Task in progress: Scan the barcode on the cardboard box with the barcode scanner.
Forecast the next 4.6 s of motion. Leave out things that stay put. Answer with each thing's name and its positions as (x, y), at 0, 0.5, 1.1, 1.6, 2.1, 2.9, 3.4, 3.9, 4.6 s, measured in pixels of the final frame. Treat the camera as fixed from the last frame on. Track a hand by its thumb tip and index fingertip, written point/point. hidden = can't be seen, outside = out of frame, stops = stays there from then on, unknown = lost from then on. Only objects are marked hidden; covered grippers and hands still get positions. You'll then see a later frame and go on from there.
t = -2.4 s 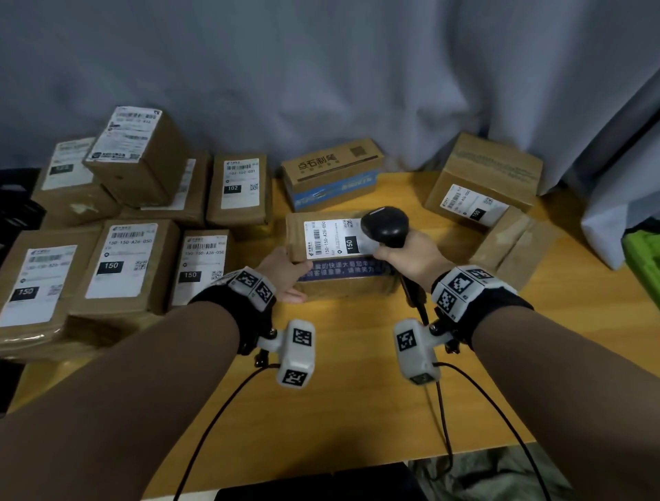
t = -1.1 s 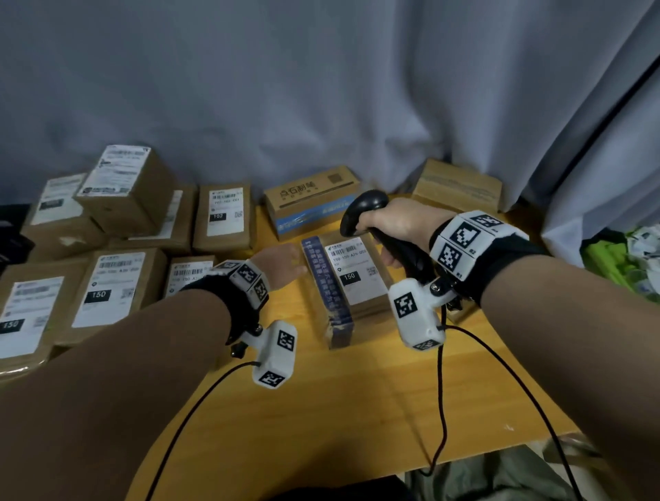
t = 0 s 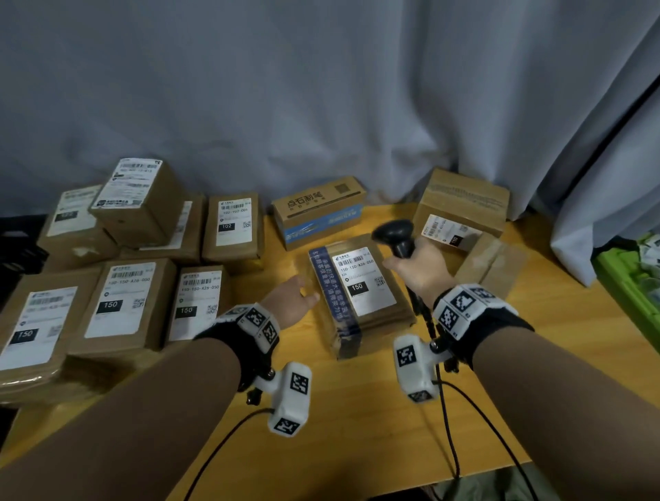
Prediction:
black barcode scanner: (402, 253) (395, 295) (227, 221) (86, 259) (175, 232) (410, 211) (406, 217) (408, 238) (379, 220)
cardboard box with dark blue tape: (356, 292) (342, 300) (167, 239) (76, 288) (47, 290) stops
long cardboard box with light blue print: (319, 211) (319, 211) (319, 211) (319, 211) (319, 211) (328, 203) (323, 224) (344, 253) (304, 202)
left hand: (318, 294)/(305, 284) (320, 286)/(304, 291) (91, 219)/(105, 239) outside (100, 251)/(97, 245) (318, 225)/(296, 203) (308, 247)/(283, 220) (299, 268)/(298, 226) (323, 214)/(313, 225)
right hand: (386, 260)/(395, 250) (371, 299)/(378, 289) (192, 230)/(199, 203) (43, 277)/(65, 248) (148, 243)/(157, 226) (390, 212)/(394, 208) (390, 209)/(393, 219) (373, 211)/(382, 237) (344, 214)/(359, 207)

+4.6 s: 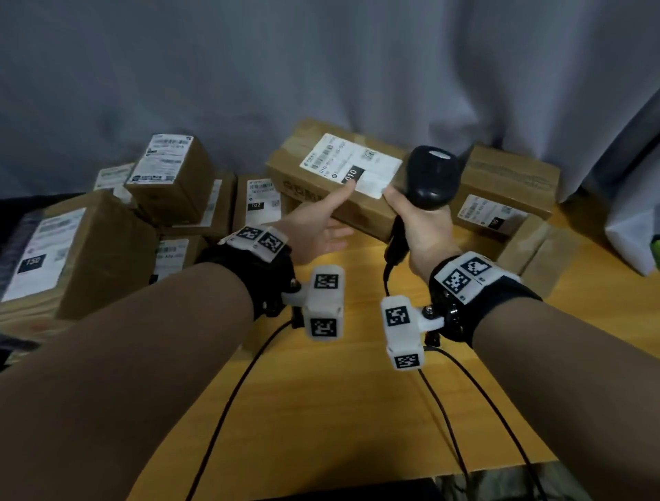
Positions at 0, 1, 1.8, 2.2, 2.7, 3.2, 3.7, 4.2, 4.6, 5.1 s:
black barcode scanner: (421, 196) (398, 178) (398, 177) (332, 249) (264, 263) (264, 275) (363, 258) (557, 235) (583, 244) (481, 263)
long cardboard box with light blue print: (338, 178) (322, 203) (328, 208) (263, 238) (224, 271) (226, 270) (227, 256) (235, 257) stops
small clear-taped cardboard box labeled 010: (536, 256) (536, 256) (536, 256) (536, 256) (536, 256) (536, 256) (536, 256) (536, 256) (536, 256) (438, 288)
left hand: (361, 189)/(347, 203) (319, 244)/(305, 234) (318, 240)/(314, 238) (233, 251)/(230, 249) (200, 282)/(181, 259) (192, 285)/(180, 261) (268, 244)/(261, 228) (432, 237)/(417, 219) (485, 272)/(462, 262) (485, 313)/(443, 252)
right hand: (383, 188)/(399, 182) (363, 165)/(376, 184) (370, 168)/(374, 173) (301, 247)/(308, 243) (233, 260)/(240, 255) (237, 275)/(244, 272) (334, 252)/(342, 251) (534, 242)/(542, 231) (569, 260)/(571, 249) (478, 276)/(474, 269)

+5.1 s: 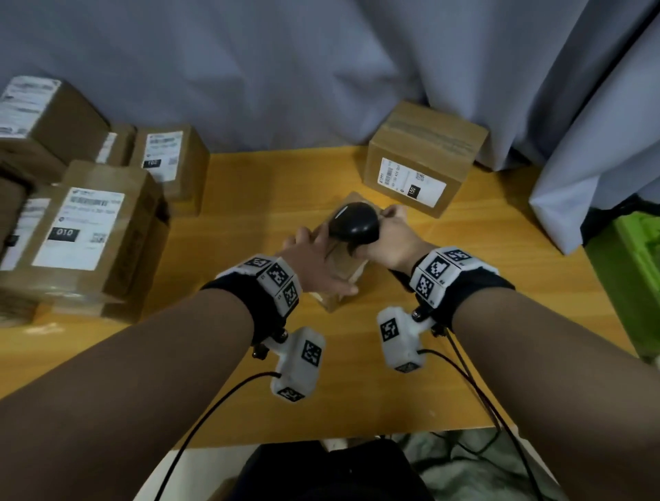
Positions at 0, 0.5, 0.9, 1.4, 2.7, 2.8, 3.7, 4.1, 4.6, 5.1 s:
black barcode scanner: (364, 234) (320, 194) (287, 169) (305, 179) (291, 121) (285, 122) (283, 115) (328, 112) (195, 165) (11, 187)
small clear-taped cardboard box labeled 010: (342, 258) (271, 210) (253, 215) (257, 242) (248, 156) (245, 156) (239, 152) (261, 158) (154, 141) outside
left hand: (354, 288)/(330, 222) (236, 243)/(229, 162) (231, 211)/(248, 100) (259, 174)/(254, 90) (232, 163)/(195, 146) (229, 164)/(192, 146) (224, 161)/(182, 144) (252, 165)/(205, 151) (79, 127)/(102, 148) outside
right hand: (356, 249)/(359, 241) (291, 234)/(298, 186) (260, 224)/(262, 163) (261, 207)/(261, 174) (256, 125)/(259, 134) (252, 127)/(255, 135) (249, 126)/(251, 130) (286, 120)/(292, 128) (124, 154)/(161, 163) outside

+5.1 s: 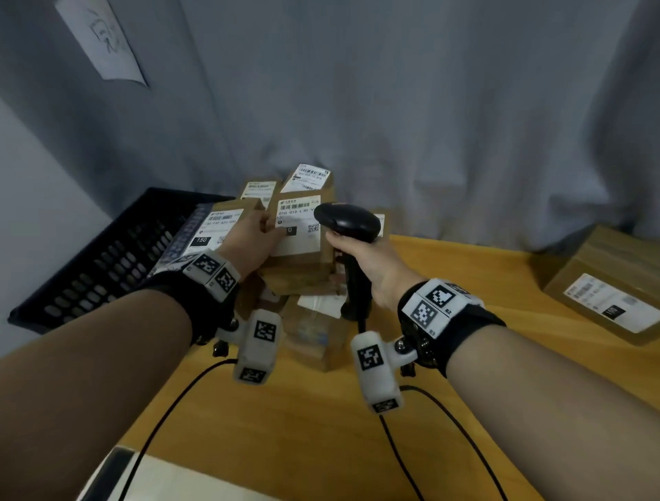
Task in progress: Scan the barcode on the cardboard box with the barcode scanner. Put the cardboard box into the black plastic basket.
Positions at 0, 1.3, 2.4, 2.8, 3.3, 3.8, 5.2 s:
black barcode scanner: (353, 248) outside outside (614, 326) (609, 347) (605, 275) (630, 375)
plain cardboard box labeled 150: (610, 284) (610, 284) (484, 288) (456, 303) (464, 325) (482, 321) (474, 317)
left hand: (285, 227)/(276, 221) (595, 273)/(565, 263) (510, 271)/(475, 243) (481, 274)/(444, 246) (457, 305)/(420, 271) (475, 294)/(448, 267) (491, 316)/(449, 301)
right hand: (324, 235)/(330, 238) outside (574, 303)/(570, 305) (528, 309)/(532, 323) (533, 337)/(546, 351) (538, 266)/(544, 290) (594, 363)/(594, 379)

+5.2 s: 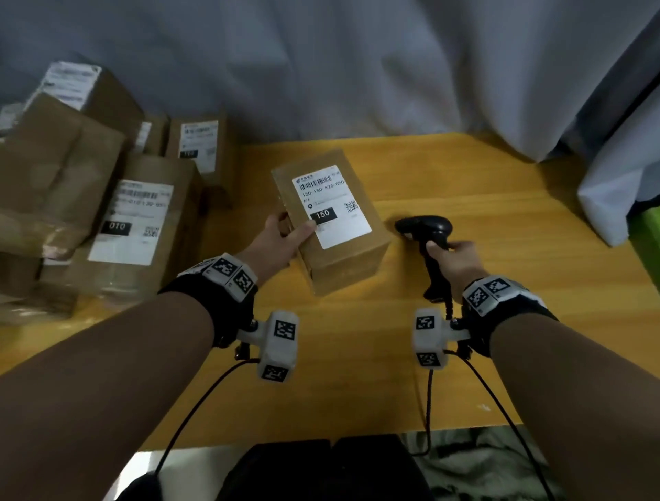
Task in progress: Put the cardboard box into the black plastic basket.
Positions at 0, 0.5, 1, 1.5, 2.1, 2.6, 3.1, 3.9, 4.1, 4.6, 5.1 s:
black barcode scanner: (431, 248) (419, 240) (419, 240) hidden hidden hidden hidden hidden hidden hidden hidden
plain cardboard box labeled 150: (330, 220) (331, 217) (302, 143) outside outside outside outside outside outside outside outside
left hand: (316, 219)/(287, 211) (310, 215)/(298, 227) (262, 152)/(266, 145) outside outside outside outside outside outside outside outside
right hand: (427, 240)/(431, 253) (431, 210)/(439, 204) (312, 168)/(335, 132) outside outside outside outside outside/(8, 212) outside/(6, 211) outside outside

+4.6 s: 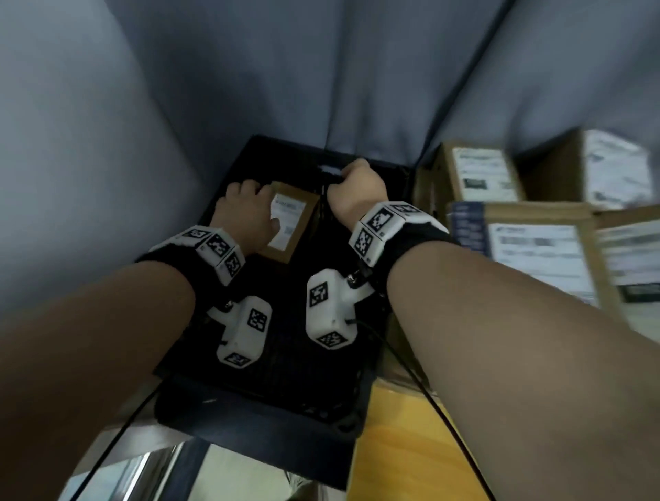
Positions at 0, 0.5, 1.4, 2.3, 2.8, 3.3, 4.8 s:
cardboard box with dark blue tape: (531, 258) (531, 258) (500, 202) (343, 215) (335, 236) (335, 235) (341, 239)
small clear-taped cardboard box labeled 010: (631, 263) (631, 263) (631, 263) (631, 263) hidden hidden outside
left hand: (276, 220)/(267, 190) (467, 188)/(440, 138) (455, 195)/(444, 204) (303, 226)/(307, 214) (273, 244)/(265, 234) (271, 243)/(261, 233) outside/(638, 316)
right hand: (336, 182)/(347, 170) (630, 186)/(617, 162) (594, 253)/(617, 172) (333, 239)/(369, 228) (338, 267)/(341, 267) (332, 249)/(335, 248) outside

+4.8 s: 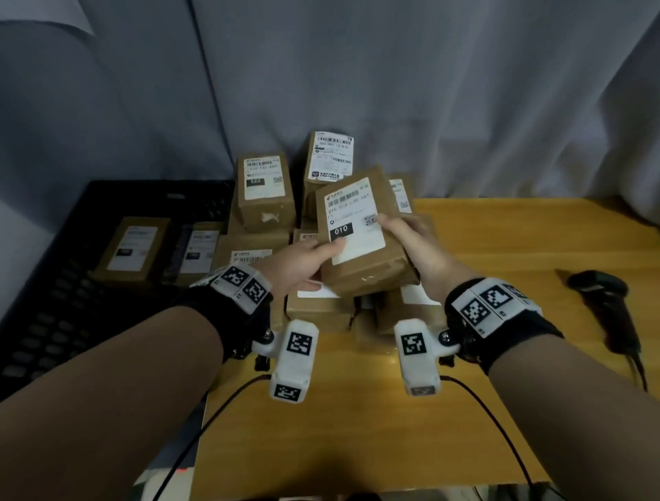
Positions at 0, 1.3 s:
small clear-taped cardboard box labeled 010: (361, 231) (141, 295)
left hand: (345, 238)/(340, 245) (57, 306)/(23, 285)
right hand: (372, 212)/(387, 218) (113, 301)/(161, 296)

